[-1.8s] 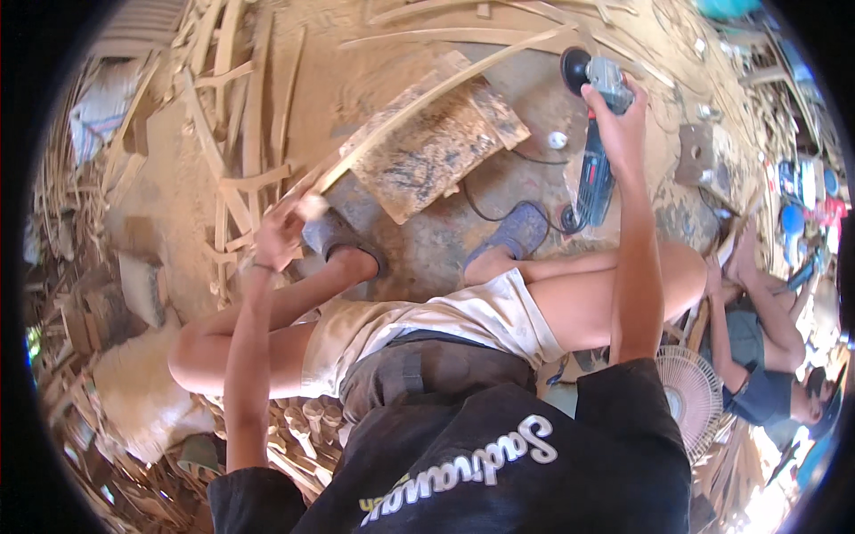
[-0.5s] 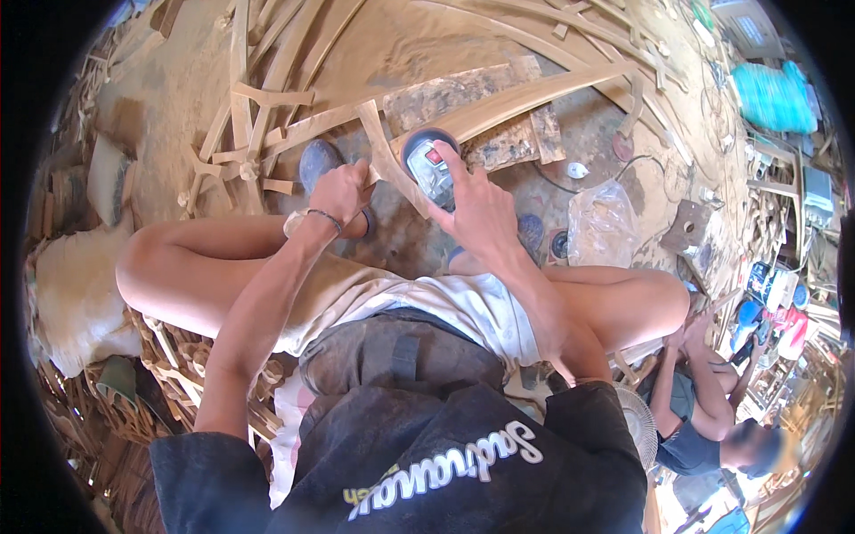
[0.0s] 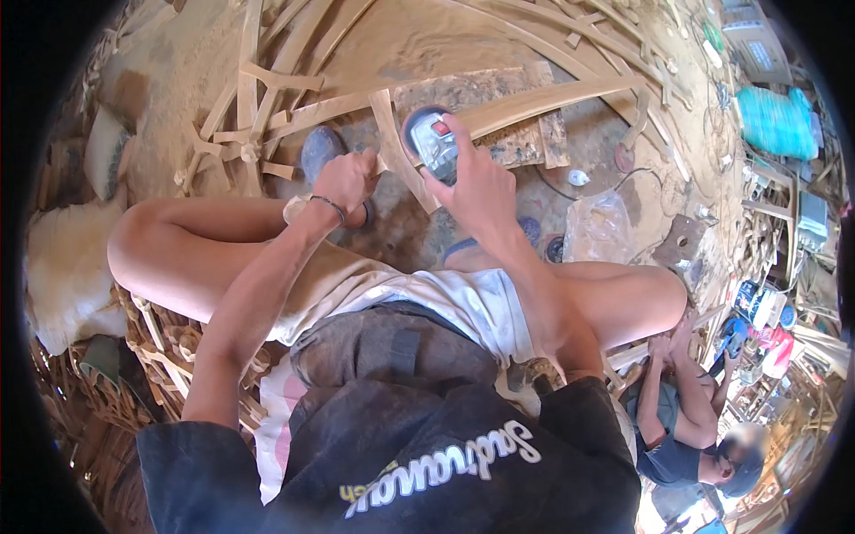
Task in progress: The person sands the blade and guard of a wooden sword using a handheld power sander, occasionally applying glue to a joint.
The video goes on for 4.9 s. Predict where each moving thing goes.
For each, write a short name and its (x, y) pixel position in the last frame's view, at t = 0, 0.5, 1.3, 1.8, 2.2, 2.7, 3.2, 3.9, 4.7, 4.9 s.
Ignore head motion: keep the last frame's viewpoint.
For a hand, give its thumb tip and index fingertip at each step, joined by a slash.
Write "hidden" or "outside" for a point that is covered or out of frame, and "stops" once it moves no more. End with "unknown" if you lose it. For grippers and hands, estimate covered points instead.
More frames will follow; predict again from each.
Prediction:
wooden sword with crossguard: (484, 117) (466, 123) (487, 118) (484, 117) (483, 117) (482, 116) (485, 113) (482, 114) (492, 109) (481, 115)
teal angle grinder with sanding disc: (437, 147) (442, 180) (443, 154) (433, 138) (430, 138) (479, 149) (470, 131) (444, 138) (464, 121) (540, 110)
left hand: (374, 176)/(365, 168) (372, 172)/(366, 166) (372, 172)/(367, 167) (371, 172)/(366, 165) stops
right hand: (432, 176)/(455, 121) (435, 210)/(458, 158) (434, 185)/(463, 136) (424, 166)/(456, 114) (418, 167)/(453, 118) (466, 175)/(502, 134) (452, 156)/(489, 121) (433, 166)/(468, 127) (455, 147)/(488, 115) (524, 125)/(561, 108)

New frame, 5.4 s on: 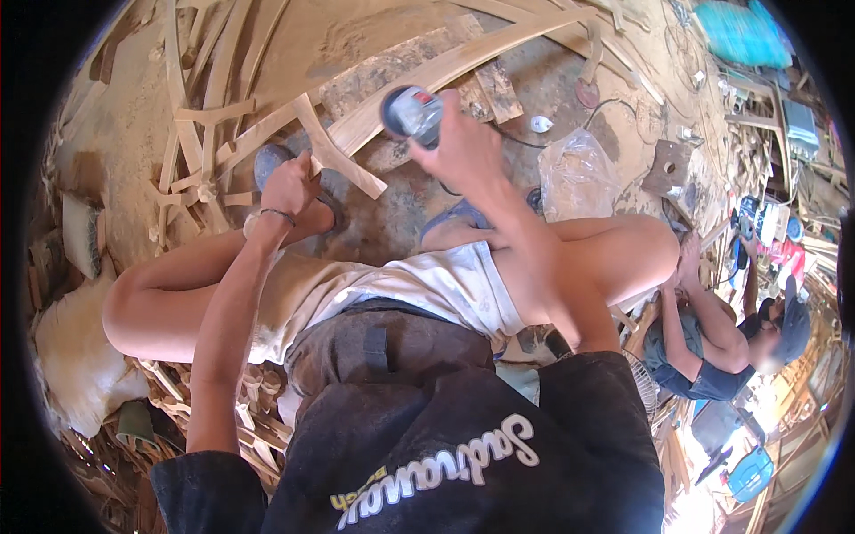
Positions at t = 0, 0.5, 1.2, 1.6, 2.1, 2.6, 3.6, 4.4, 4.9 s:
wooden sword with crossguard: (418, 80) (408, 84) (414, 84) (407, 90) (406, 85) (411, 83) (410, 85) (369, 100) (365, 108)
teal angle grinder with sanding disc: (418, 115) (428, 114) (399, 120) (493, 67) (480, 58) (495, 56) (520, 69) (440, 90) (547, 76)
left hand: (317, 175)/(307, 169) (314, 173)/(306, 169) (315, 176)/(307, 168) (312, 179)/(305, 172) (308, 171)/(303, 161) (298, 176)/(297, 160) (321, 132)/(288, 144) (269, 156)/(241, 170) (253, 178)/(223, 195)
right hand: (412, 145)/(446, 105) (425, 137)/(461, 102) (406, 144)/(440, 108) (482, 88)/(526, 71) (464, 79)/(508, 60) (484, 73)/(525, 62) (503, 84)/(550, 79) (434, 116)/(477, 84) (531, 90)/(572, 89)

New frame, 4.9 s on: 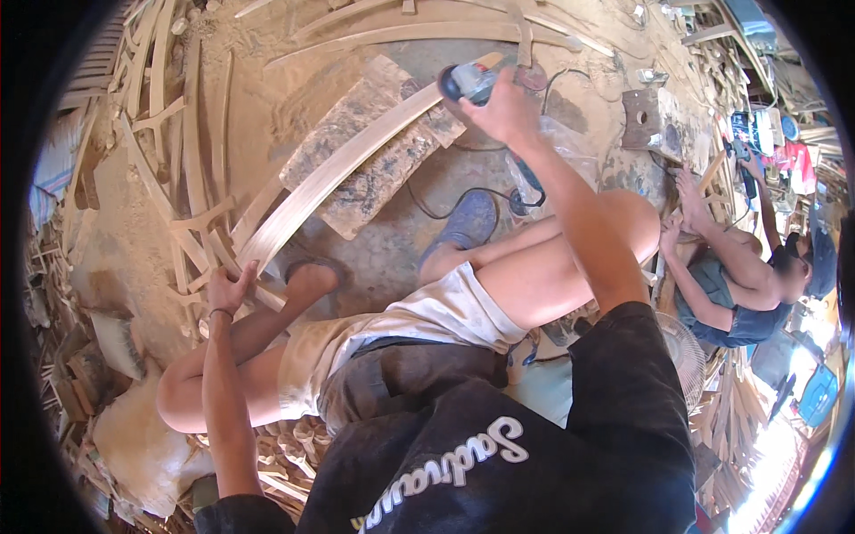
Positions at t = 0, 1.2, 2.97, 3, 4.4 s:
wooden sword with crossguard: (331, 171) (321, 173) (351, 144) (352, 145) (344, 154)
teal angle grinder with sanding disc: (474, 83) (525, 67) (290, 224) (291, 224) (401, 143)
left hand: (255, 263)/(235, 284) (244, 273)/(225, 287) (287, 231)/(276, 232) (287, 231)/(275, 231) (290, 233)/(275, 220)
right hand: (464, 103)/(504, 84) (510, 79)/(553, 71) (310, 254)/(296, 203) (309, 254)/(296, 202) (401, 170)/(417, 117)

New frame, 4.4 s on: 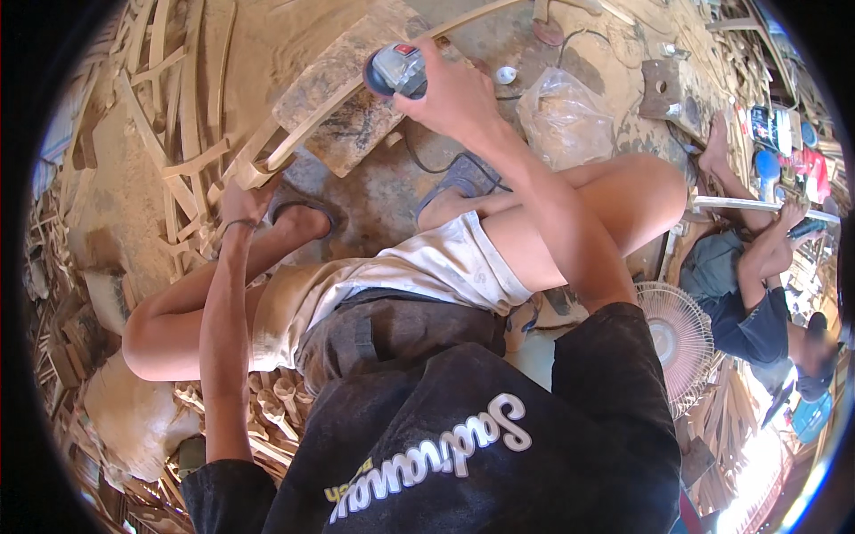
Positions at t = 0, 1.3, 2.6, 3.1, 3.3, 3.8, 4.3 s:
wooden sword with crossguard: (342, 93) (309, 118) (301, 129) (301, 130) (289, 142) (286, 144) (280, 144)
teal angle grinder with sanding disc: (401, 72) (371, 88) (373, 89) (508, 35) (484, 46) stops
left hand: (280, 175)/(265, 162) (233, 209)/(226, 201) (200, 238)/(194, 227) (198, 239)/(193, 225) (190, 251)/(185, 237) (183, 261)/(177, 249) (179, 258)/(173, 245)
right hand: (399, 100)/(419, 47) (369, 117)/(390, 69) (379, 118)/(403, 75) (493, 50)/(533, 29) (469, 66)/(505, 41) stops

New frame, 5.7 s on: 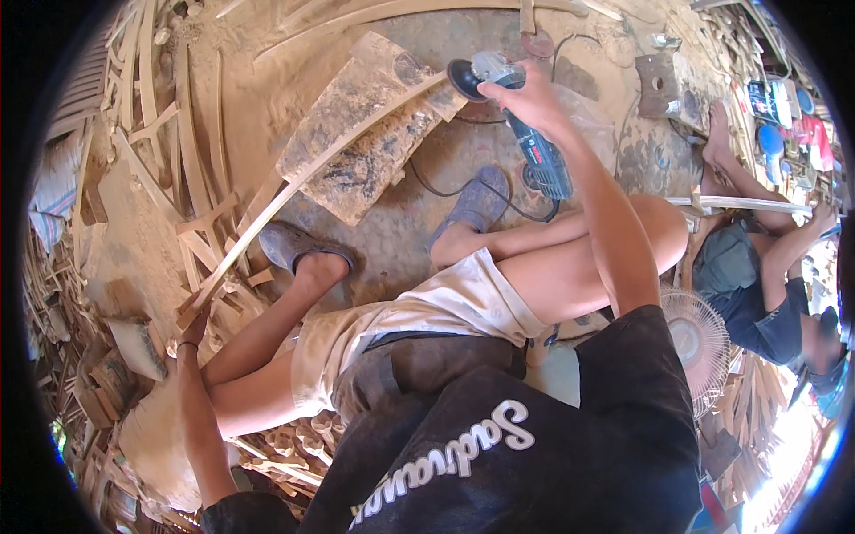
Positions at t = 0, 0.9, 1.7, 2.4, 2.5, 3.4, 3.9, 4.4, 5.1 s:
wooden sword with crossguard: (290, 190) (302, 171) (332, 162) (358, 132) (359, 133) (351, 145) (359, 126) (356, 138) (337, 152)
teal angle grinder with sanding disc: (498, 75) (548, 40) (420, 94) (293, 222) (294, 222) (381, 142) (328, 188) (440, 100) (343, 174)
left hand: (211, 302)/(205, 290) (192, 289)/(177, 275) (286, 240)/(270, 230) (295, 233)/(280, 228) (295, 232)/(281, 227) (299, 225)/(287, 213) (291, 226)/(281, 219) (292, 232)/(280, 224) (271, 255)/(262, 246)
right hand: (483, 88)/(514, 75) (530, 39)/(539, 52) (409, 123)/(433, 57) (313, 250)/(293, 200) (314, 248)/(296, 199) (387, 172)/(394, 115) (343, 221)/(340, 162) (437, 128)/(457, 78) (361, 203)/(364, 150)

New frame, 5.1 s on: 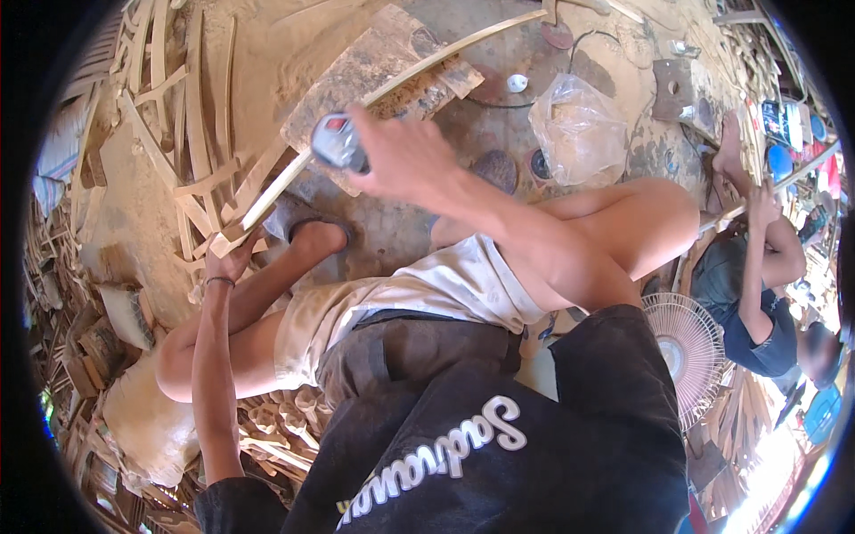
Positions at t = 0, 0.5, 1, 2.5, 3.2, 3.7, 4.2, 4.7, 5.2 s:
wooden sword with crossguard: (334, 127) (319, 137) (289, 153) (282, 162) (286, 157) (292, 161) (287, 161) (302, 163) (303, 160)
teal angle grinder with sanding disc: (339, 143) (502, 35) (347, 118) (490, 44) (509, 41) (507, 52) (513, 46) (557, 32) (427, 87)
left hand: (259, 228)/(251, 219) (250, 232)/(242, 220) (209, 268)/(201, 256) (195, 287)/(191, 273) (194, 279)/(188, 267) (202, 280)/(198, 267) (192, 273)/(188, 258) (194, 284)/(174, 256) (213, 276)/(207, 266)
right hand: (356, 174)/(363, 120) (491, 51)/(528, 22) (358, 150)/(371, 96) (475, 64)/(514, 32) (493, 49)/(525, 42) (493, 61)/(516, 64) (499, 54)/(517, 65) (543, 32)/(549, 46) (421, 116)/(446, 71)

